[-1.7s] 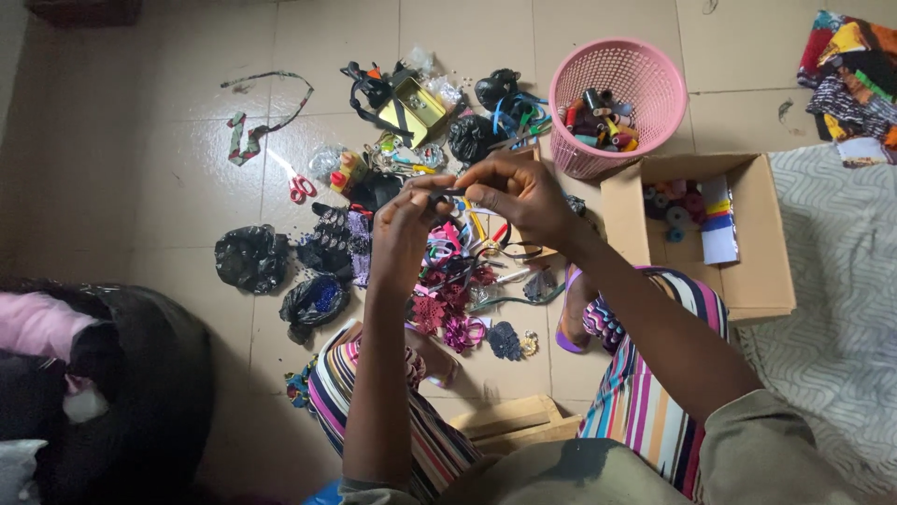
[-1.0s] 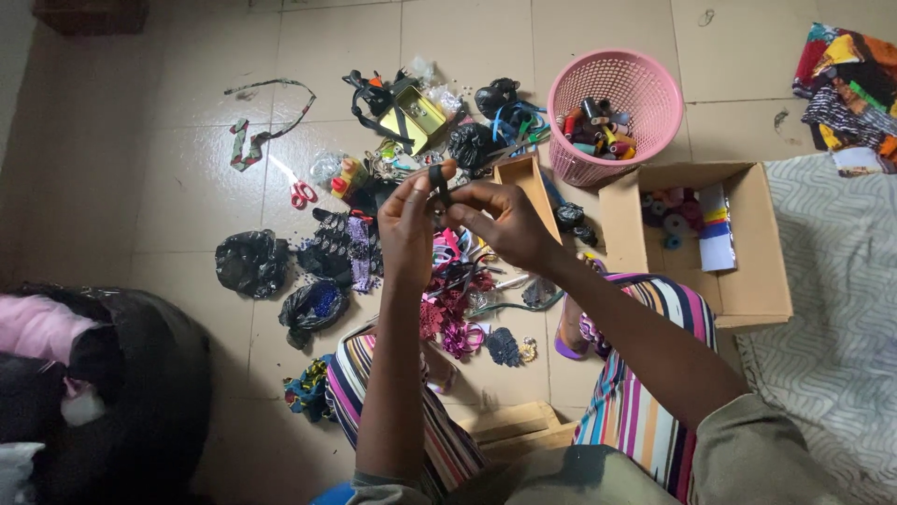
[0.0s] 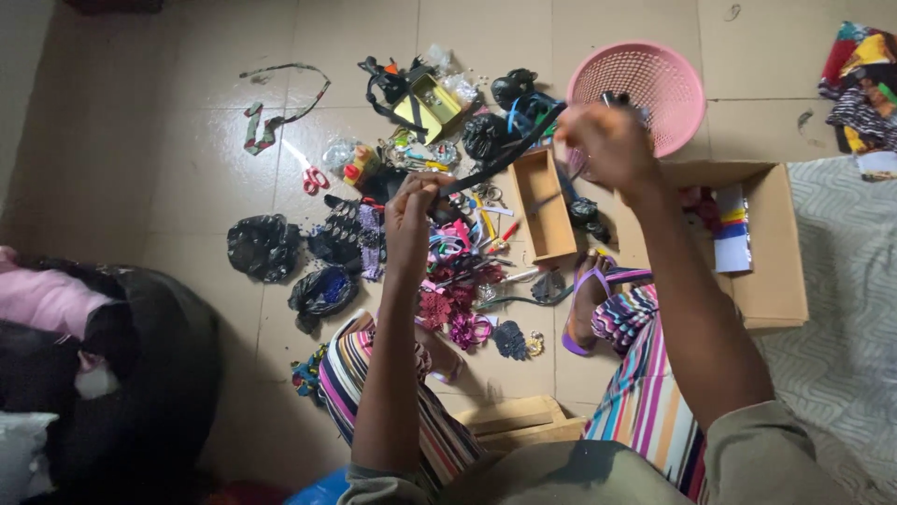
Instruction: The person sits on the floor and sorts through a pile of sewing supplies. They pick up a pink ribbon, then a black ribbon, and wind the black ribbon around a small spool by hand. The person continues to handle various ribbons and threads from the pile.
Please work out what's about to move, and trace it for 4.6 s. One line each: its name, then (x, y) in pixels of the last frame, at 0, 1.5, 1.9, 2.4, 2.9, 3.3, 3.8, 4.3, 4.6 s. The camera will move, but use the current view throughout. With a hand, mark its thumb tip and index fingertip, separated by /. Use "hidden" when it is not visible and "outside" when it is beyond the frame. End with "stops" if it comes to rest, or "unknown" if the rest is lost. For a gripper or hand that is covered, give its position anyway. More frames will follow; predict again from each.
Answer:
black ribbon coil: (448, 189) (459, 202) (450, 194) (450, 182) (478, 184) (450, 186) (402, 184) (402, 187) (287, 209)
left hand: (428, 188)/(451, 183) (436, 198)/(461, 193) (426, 187)/(456, 180) (432, 177)/(454, 168) (467, 192)/(471, 184) (431, 196)/(443, 201) (373, 188)/(394, 180) (371, 181)/(386, 184) (257, 215)/(275, 219)
right hand: (574, 111)/(561, 121) (480, 206)/(475, 195) (476, 207)/(470, 191) (465, 221)/(458, 209) (512, 169)/(489, 164) (616, 86)/(596, 70) (550, 139)/(525, 138) (502, 196)/(493, 197) (626, 99)/(613, 99)

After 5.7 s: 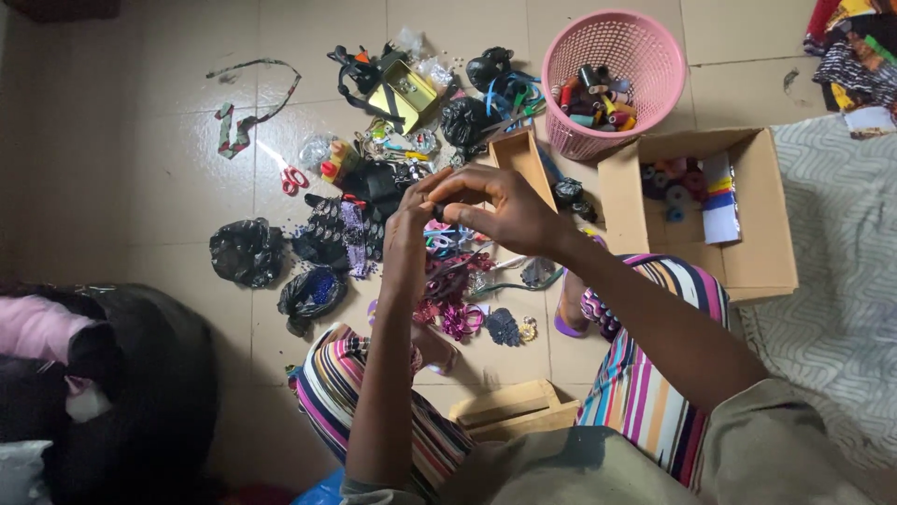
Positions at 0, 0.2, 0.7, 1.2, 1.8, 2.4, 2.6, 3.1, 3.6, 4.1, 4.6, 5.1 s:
black ribbon coil: (437, 212) (441, 214) (445, 208) (442, 206) (429, 211) (425, 195) (421, 190) (448, 179) (416, 190) (434, 204) (442, 200) (441, 202)
left hand: (424, 205)/(446, 174) (429, 208)/(450, 206) (447, 220)/(454, 222) (429, 207)/(446, 207) (409, 202)/(438, 180) (403, 194)/(431, 186) (404, 194)/(422, 177) (438, 192)/(441, 179) (406, 198)/(426, 197) (418, 203)/(440, 174) (446, 208)/(449, 215) (444, 215)/(451, 216)
right hand: (449, 214)/(434, 202) (451, 216)/(437, 206) (458, 208)/(441, 198) (457, 218)/(441, 197) (452, 216)/(448, 205) (442, 221)/(438, 203) (446, 218)/(437, 211) (472, 183)/(446, 181) (588, 65)/(562, 61) (458, 209)/(443, 187) (455, 213)/(442, 197) (466, 207)/(455, 190)

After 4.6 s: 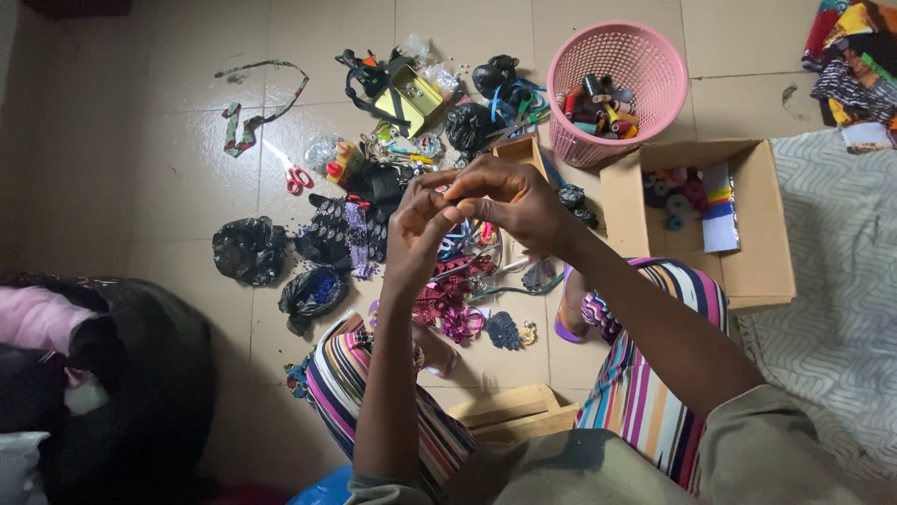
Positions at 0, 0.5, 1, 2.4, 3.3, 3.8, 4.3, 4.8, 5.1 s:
black ribbon coil: (450, 202) (449, 204) (434, 202) (433, 187) (434, 209) (436, 210) (433, 212) (425, 204) (426, 198)
left hand: (454, 210)/(455, 217) (452, 216)/(458, 218) (407, 202)/(440, 187) (428, 197)/(443, 192) (418, 203)/(442, 173) (410, 203)/(443, 189) (411, 198)/(441, 197) (403, 197)/(435, 186) (402, 194)/(427, 206)
right hand: (463, 214)/(450, 199) (474, 210)/(463, 192) (458, 216)/(455, 202) (549, 101)/(528, 80) (451, 214)/(431, 197) (460, 212)/(453, 201) (458, 222)/(453, 207) (451, 221)/(445, 207) (449, 226)/(451, 218)

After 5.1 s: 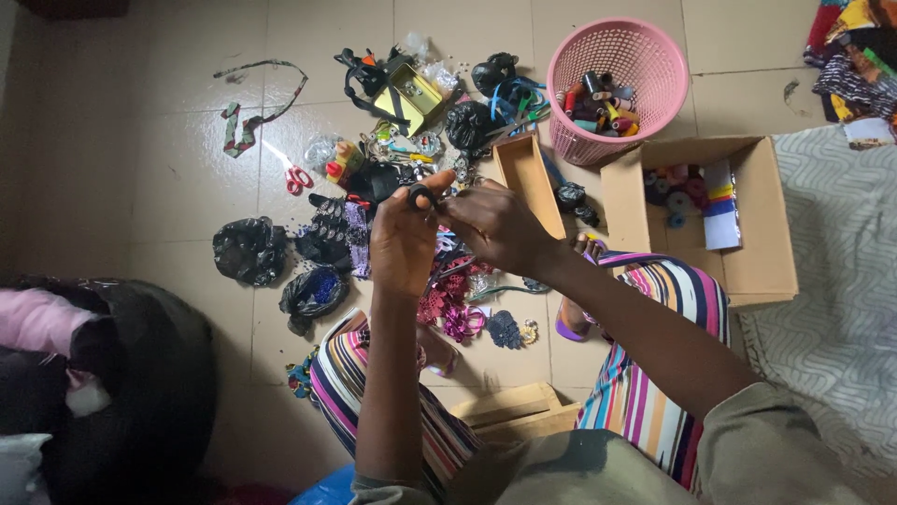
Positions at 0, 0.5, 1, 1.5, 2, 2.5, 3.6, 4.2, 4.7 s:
black ribbon coil: (422, 196) (431, 185) (448, 179) (436, 196) (295, 201) (397, 213) (454, 212) (437, 211) (433, 195)
left hand: (397, 192)/(423, 204) (415, 192)/(430, 173) (442, 194)/(447, 179) (421, 208)/(439, 210) (275, 212)/(289, 216) (382, 205)/(399, 212) (458, 229)/(465, 220) (430, 222)/(446, 211) (415, 205)/(440, 188)
right hand: (445, 225)/(447, 216) (445, 231)/(433, 229) (471, 194)/(447, 197) (578, 79)/(552, 63) (674, 40)/(663, 68) (491, 243)/(457, 236) (469, 225)/(456, 202) (466, 221)/(458, 207) (456, 213)/(448, 196)

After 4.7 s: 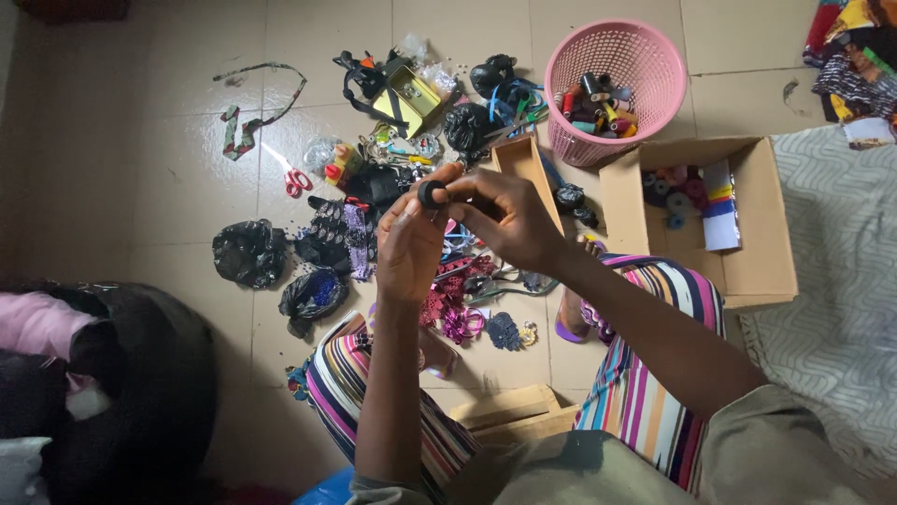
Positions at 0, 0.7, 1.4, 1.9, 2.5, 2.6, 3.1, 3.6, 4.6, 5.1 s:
black ribbon coil: (432, 195) (433, 182) (430, 182) (451, 184) (394, 187) (396, 189) (441, 203) (441, 199) (452, 196) (449, 194)
left hand: (413, 205)/(438, 188) (417, 196)/(436, 170) (418, 193)/(431, 169) (453, 199)/(446, 186) (369, 214)/(386, 208) (378, 208)/(397, 199) (424, 208)/(440, 206) (409, 194)/(443, 189) (460, 205)/(462, 205) (451, 209)/(455, 204)
right hand: (454, 213)/(447, 196) (453, 221)/(441, 216) (454, 219)/(439, 217) (497, 164)/(468, 161) (624, 47)/(597, 58) (542, 114)/(524, 136) (458, 211)/(445, 179) (467, 204)/(461, 191) (469, 200)/(457, 187) (474, 197)/(461, 180)

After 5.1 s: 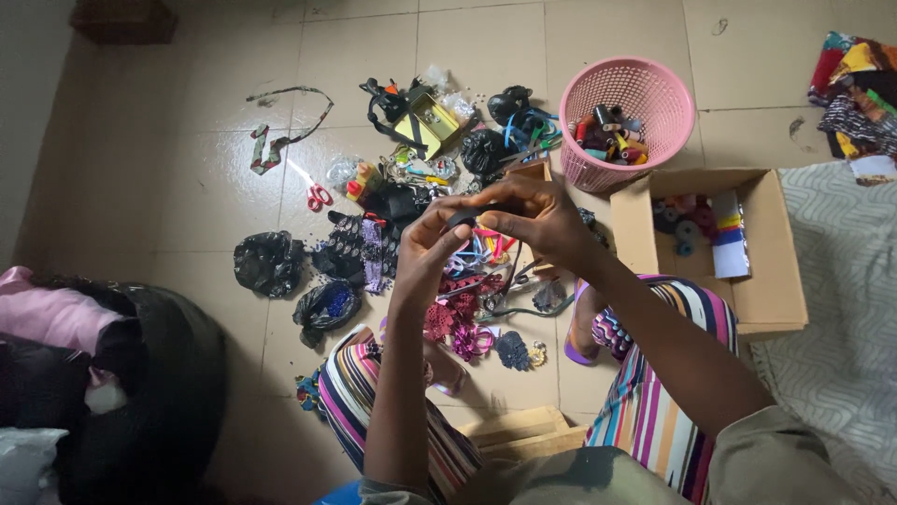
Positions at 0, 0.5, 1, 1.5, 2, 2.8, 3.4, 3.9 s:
black ribbon coil: (464, 217) (457, 224) (447, 210) (452, 200) (473, 204) (449, 231) stops
left hand: (465, 231)/(469, 227) (436, 219)/(465, 208) (423, 211)/(447, 213) (444, 210)/(455, 195) (472, 220)/(468, 205) (428, 229)/(446, 234) (419, 227)/(439, 233) (424, 223)/(454, 211)
right hand: (487, 221)/(476, 205) (480, 228)/(473, 217) (466, 232)/(465, 219) (476, 232)/(459, 231) (507, 196)/(482, 187) (487, 230)/(480, 203) (476, 237)/(471, 229) (474, 235)/(469, 228)

